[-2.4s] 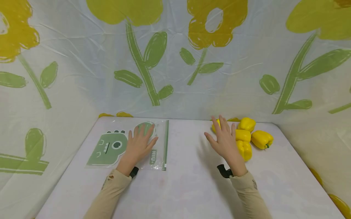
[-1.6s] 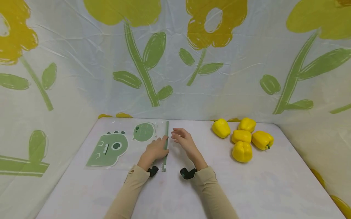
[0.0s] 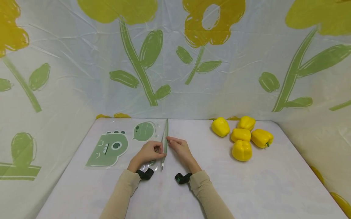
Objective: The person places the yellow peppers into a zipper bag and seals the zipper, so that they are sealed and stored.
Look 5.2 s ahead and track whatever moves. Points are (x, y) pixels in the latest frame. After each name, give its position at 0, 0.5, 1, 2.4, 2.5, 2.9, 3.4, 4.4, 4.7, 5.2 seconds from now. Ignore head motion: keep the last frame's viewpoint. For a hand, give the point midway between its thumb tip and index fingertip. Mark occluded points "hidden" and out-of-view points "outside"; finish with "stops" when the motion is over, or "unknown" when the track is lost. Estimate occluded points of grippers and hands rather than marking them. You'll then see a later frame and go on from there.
clear zipper bag with green dinosaur print: (129, 144) (131, 143) (131, 142) (135, 140) stops
yellow bell pepper: (220, 127) (220, 127) (218, 125) (177, 128) (176, 130) (174, 133) (166, 130) (162, 129) stops
right hand: (170, 140) (203, 117) (216, 122) (180, 128) (178, 130) (176, 134) (170, 132) (169, 131) (171, 130) (200, 123)

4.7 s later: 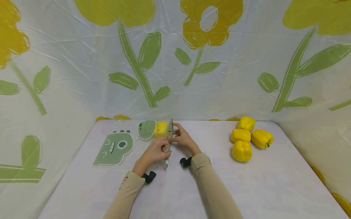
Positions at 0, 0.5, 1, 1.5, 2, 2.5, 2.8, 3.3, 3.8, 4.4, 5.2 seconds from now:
yellow bell pepper: (241, 151) (241, 151) (241, 151) (242, 151) (242, 151) (238, 141) (227, 131) (208, 118) (192, 116) (183, 129) (171, 131)
right hand: (170, 132) (200, 124) (247, 133) (246, 152) (245, 152) (241, 142) (230, 131) (210, 120) (193, 117) (184, 129) (176, 130)

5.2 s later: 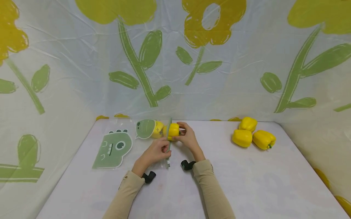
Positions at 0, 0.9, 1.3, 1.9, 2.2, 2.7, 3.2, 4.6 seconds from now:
yellow bell pepper: (171, 131) (159, 131) (156, 132) stops
yellow bell pepper: (242, 138) (242, 138) (242, 138) (242, 138) (242, 138) (240, 138) (234, 139) (217, 137)
right hand: (176, 130) (169, 134) (172, 134) (224, 117) (248, 124) (246, 130) (234, 136) (218, 139)

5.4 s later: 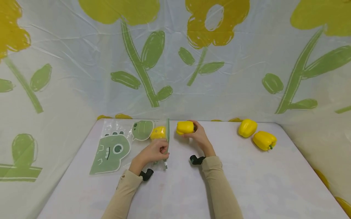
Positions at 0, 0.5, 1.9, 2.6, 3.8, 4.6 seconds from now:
yellow bell pepper: (185, 128) (176, 132) (171, 138) (168, 140) (152, 143) (159, 141)
left hand: (165, 154) (164, 154) (163, 153) (163, 158) (159, 160) (167, 158)
right hand: (187, 129) (177, 133) (170, 140) (168, 141) (161, 145) (173, 139)

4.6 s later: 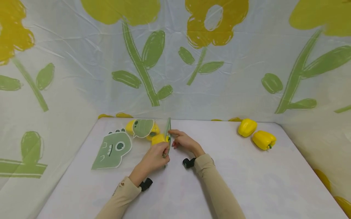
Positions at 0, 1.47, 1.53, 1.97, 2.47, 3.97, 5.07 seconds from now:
clear zipper bag with green dinosaur print: (133, 143) (144, 140) (144, 140) (143, 139) hidden (143, 140) (143, 139)
yellow bell pepper: (247, 128) (247, 128) (247, 128) (247, 128) (244, 128) (218, 134) (197, 133)
left hand: (167, 157) (179, 153) stops
right hand: (173, 138) (179, 141) (179, 141) (191, 131) (250, 118) (222, 132) (200, 132)

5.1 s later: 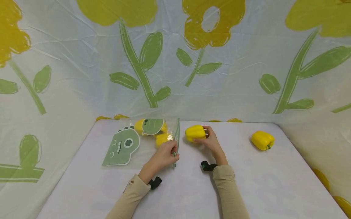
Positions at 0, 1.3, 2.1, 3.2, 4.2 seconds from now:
yellow bell pepper: (196, 134) (180, 141) (170, 141) (164, 139) (164, 139)
right hand: (199, 133) (186, 141) (181, 144) (195, 136) (267, 138)

